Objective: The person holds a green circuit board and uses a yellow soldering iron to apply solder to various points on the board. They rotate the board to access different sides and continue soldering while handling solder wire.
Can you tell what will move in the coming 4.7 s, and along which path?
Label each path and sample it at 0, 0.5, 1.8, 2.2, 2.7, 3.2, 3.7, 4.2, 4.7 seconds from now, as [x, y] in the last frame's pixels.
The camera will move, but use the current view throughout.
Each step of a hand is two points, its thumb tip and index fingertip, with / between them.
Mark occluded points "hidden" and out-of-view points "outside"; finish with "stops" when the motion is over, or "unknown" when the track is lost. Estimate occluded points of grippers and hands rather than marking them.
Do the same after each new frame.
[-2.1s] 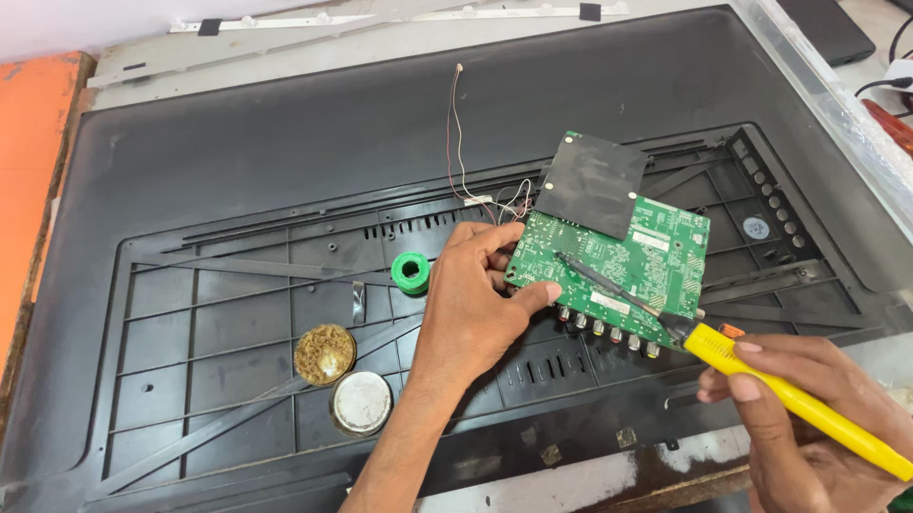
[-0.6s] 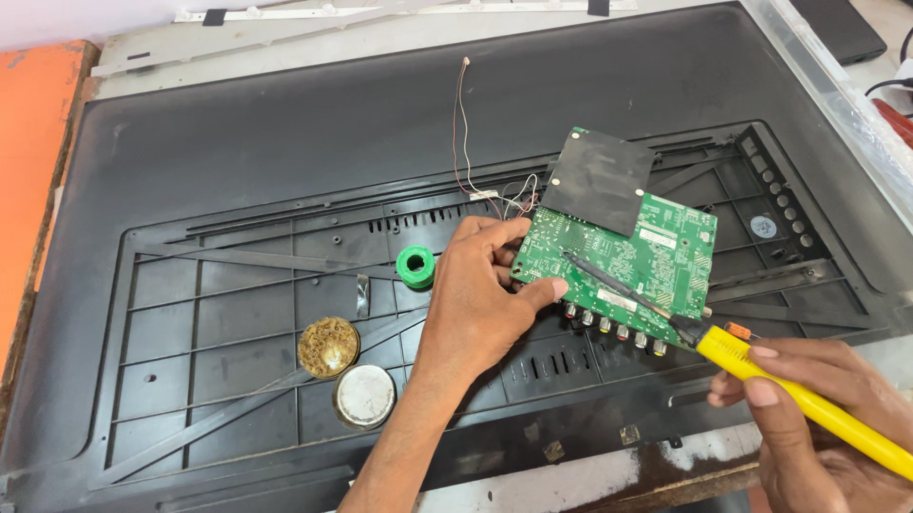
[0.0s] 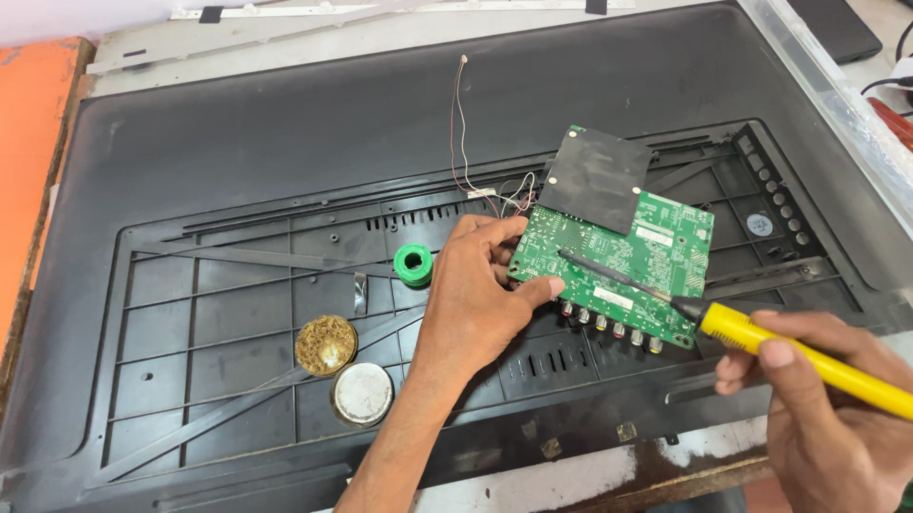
yellow soldering iron: [738, 329] [751, 282] [749, 264] [753, 264] [752, 254] [753, 253] [755, 249] [759, 251] outside
right hand: [778, 348]/[770, 326] [810, 274]/[772, 272] [800, 248]/[763, 255] [803, 246]/[765, 254] [802, 237]/[765, 245] [802, 236]/[765, 245] [810, 234]/[775, 240] [818, 241]/[782, 245] outside

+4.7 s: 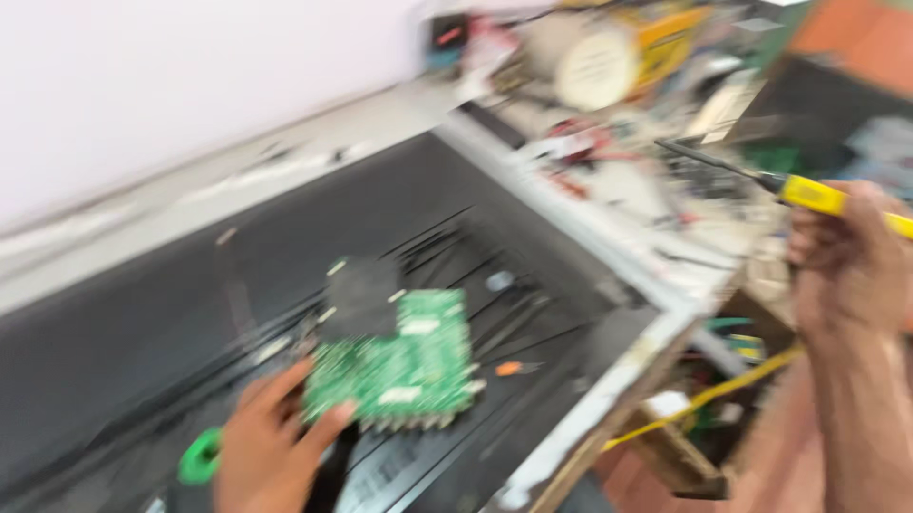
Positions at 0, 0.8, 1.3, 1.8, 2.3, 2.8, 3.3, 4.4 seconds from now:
green circuit board: [388, 349] [449, 329] [414, 351] [412, 366] [392, 381] [404, 338] [463, 246] [484, 249]
left hand: [348, 405]/[315, 361] [381, 374]/[342, 327] [283, 376]/[229, 334] [320, 402]/[300, 378] [318, 406]/[304, 368] [349, 421]/[310, 349] [394, 431]/[383, 383] [522, 401]/[523, 393]
right hand: [836, 204]/[822, 213] [796, 171]/[796, 176] unknown

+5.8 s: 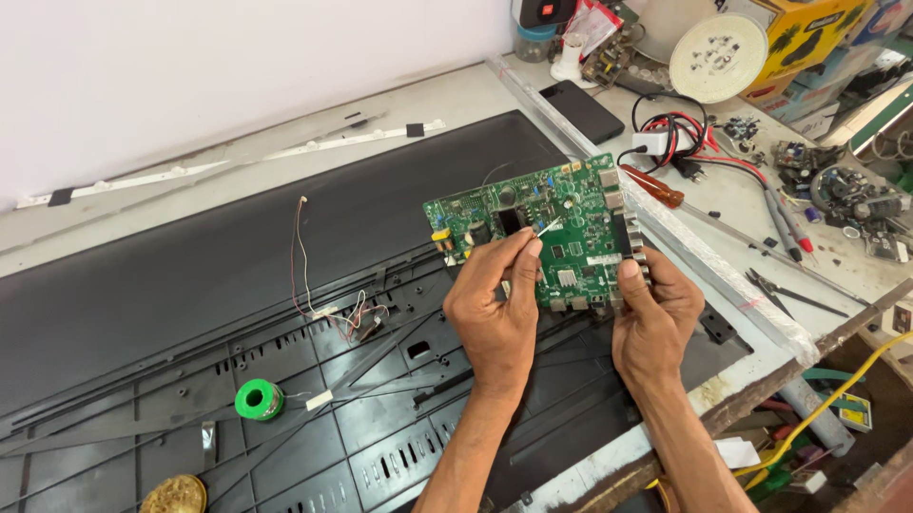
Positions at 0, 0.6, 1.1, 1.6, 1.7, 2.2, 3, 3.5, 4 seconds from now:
green circuit board: [545, 235] [533, 237] [534, 236] [531, 237] [531, 237] [530, 237] [529, 243] [513, 267] [455, 291]
small orange capacitor: [534, 238] [541, 243] [538, 245] [542, 248] [543, 249] [534, 256] [505, 249] [468, 260] [400, 294]
left hand: [539, 246]/[532, 230] [546, 253]/[539, 230] [542, 253]/[536, 232] [548, 253]/[543, 235] [552, 254]/[545, 236] [543, 254]/[536, 235] [511, 259]/[501, 237] [473, 274]/[471, 253] [406, 302]/[407, 289]
right hand: [629, 263]/[621, 246] [620, 271]/[619, 250] [620, 272]/[618, 250] [611, 276]/[614, 254] [610, 277]/[612, 256] [600, 277]/[606, 258] [584, 284]/[600, 264] [535, 308]/[552, 283] [458, 352]/[470, 314]

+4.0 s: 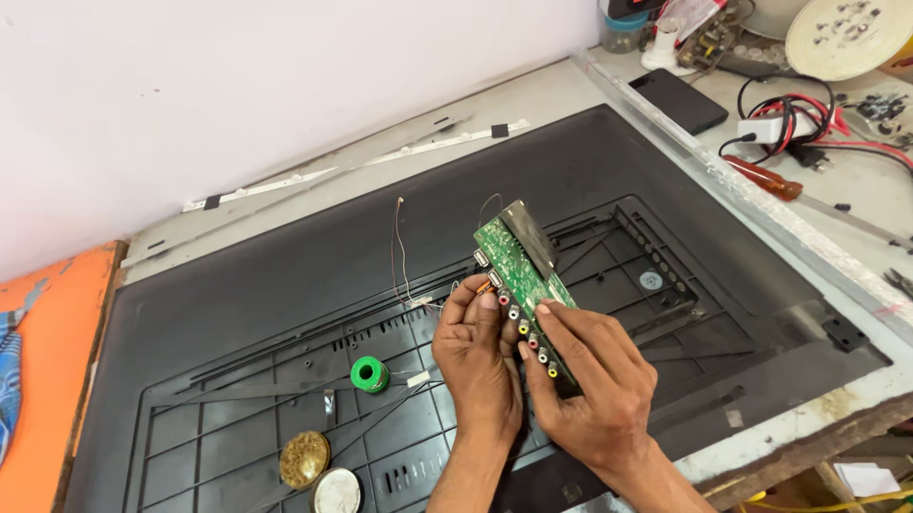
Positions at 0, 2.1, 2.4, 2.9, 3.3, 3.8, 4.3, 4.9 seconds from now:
green circuit board: [531, 285] [512, 295] [514, 304] [519, 305] [510, 290] [534, 285] [544, 278] [546, 282]
yellow soldering iron: hidden [529, 439] [331, 464] [318, 456] [482, 396] [726, 213] [697, 234] [683, 225]
small orange capacitor: [484, 288] [460, 289] [460, 290] [466, 290] [456, 288] hidden hidden hidden
left hand: [486, 294]/[488, 282] [459, 294]/[466, 278] [459, 294]/[467, 283] [464, 293]/[473, 286] [458, 294]/[464, 279] [480, 288]/[478, 272] [494, 287]/[487, 274] [495, 288]/[492, 275]
right hand: [532, 340]/[542, 305] [545, 489]/[535, 443] [377, 468]/[363, 439] [349, 458]/[341, 435] [561, 421]/[543, 403] [823, 204]/[771, 219] [776, 205]/[725, 233] [763, 191]/[723, 220]

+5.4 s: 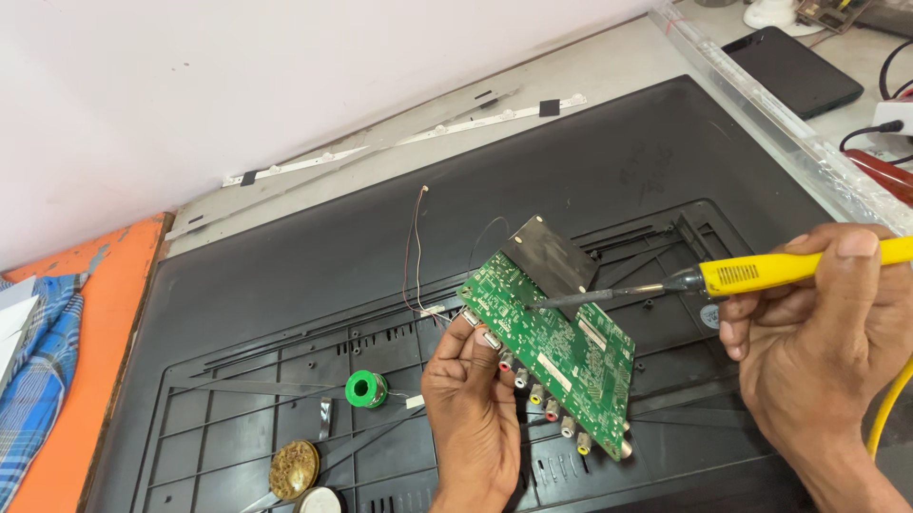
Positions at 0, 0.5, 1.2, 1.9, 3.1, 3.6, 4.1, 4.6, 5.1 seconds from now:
green circuit board: [552, 331] [571, 335] [545, 332] [532, 340] [560, 331] [587, 332] stops
yellow soldering iron: [739, 275] [764, 253] [798, 252] [814, 246] [796, 256] [784, 255] stops
small orange capacitor: hidden [499, 315] [507, 317] [511, 324] [518, 312] stops
left hand: [487, 331]/[489, 314] [499, 325]/[508, 302] [504, 328]/[517, 299] [512, 336]/[516, 308] [517, 320]/[525, 295] [518, 326]/[519, 298] [521, 324]/[517, 303] stops
right hand: [866, 242]/[791, 277] [872, 211]/[800, 247] [862, 232]/[811, 266] [867, 233]/[820, 269] [861, 227]/[807, 255] [880, 221]/[815, 242] [901, 218]/[823, 246] stops

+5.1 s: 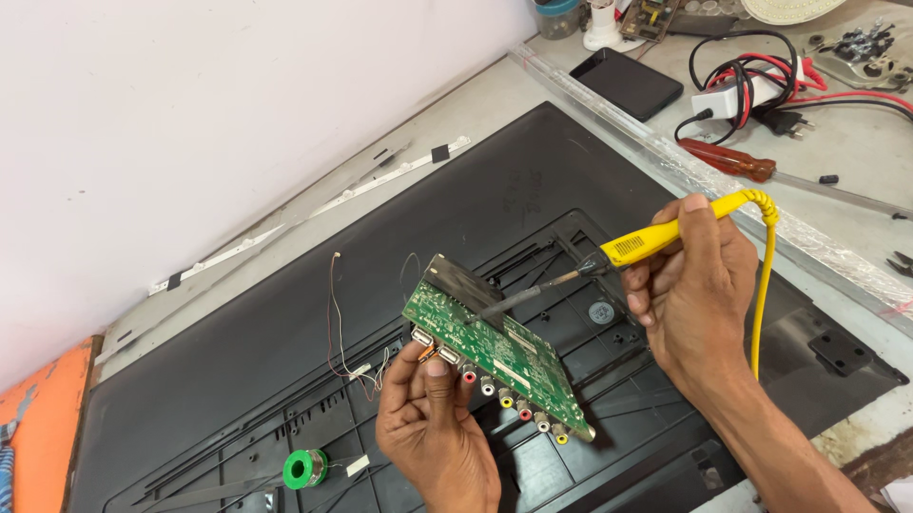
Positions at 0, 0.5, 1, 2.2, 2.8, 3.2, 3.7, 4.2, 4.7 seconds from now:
yellow soldering iron: [631, 247] [632, 257] [640, 261] [637, 269] [648, 286] [653, 298] [656, 299] [648, 295] [674, 267]
right hand: [702, 198]/[659, 230] [699, 203]/[662, 238] [706, 218]/[673, 242] [703, 220]/[671, 251] [706, 243]/[694, 278] [720, 241]/[710, 293] [727, 242]/[716, 296] [717, 240]/[707, 292] [706, 229]/[690, 271]

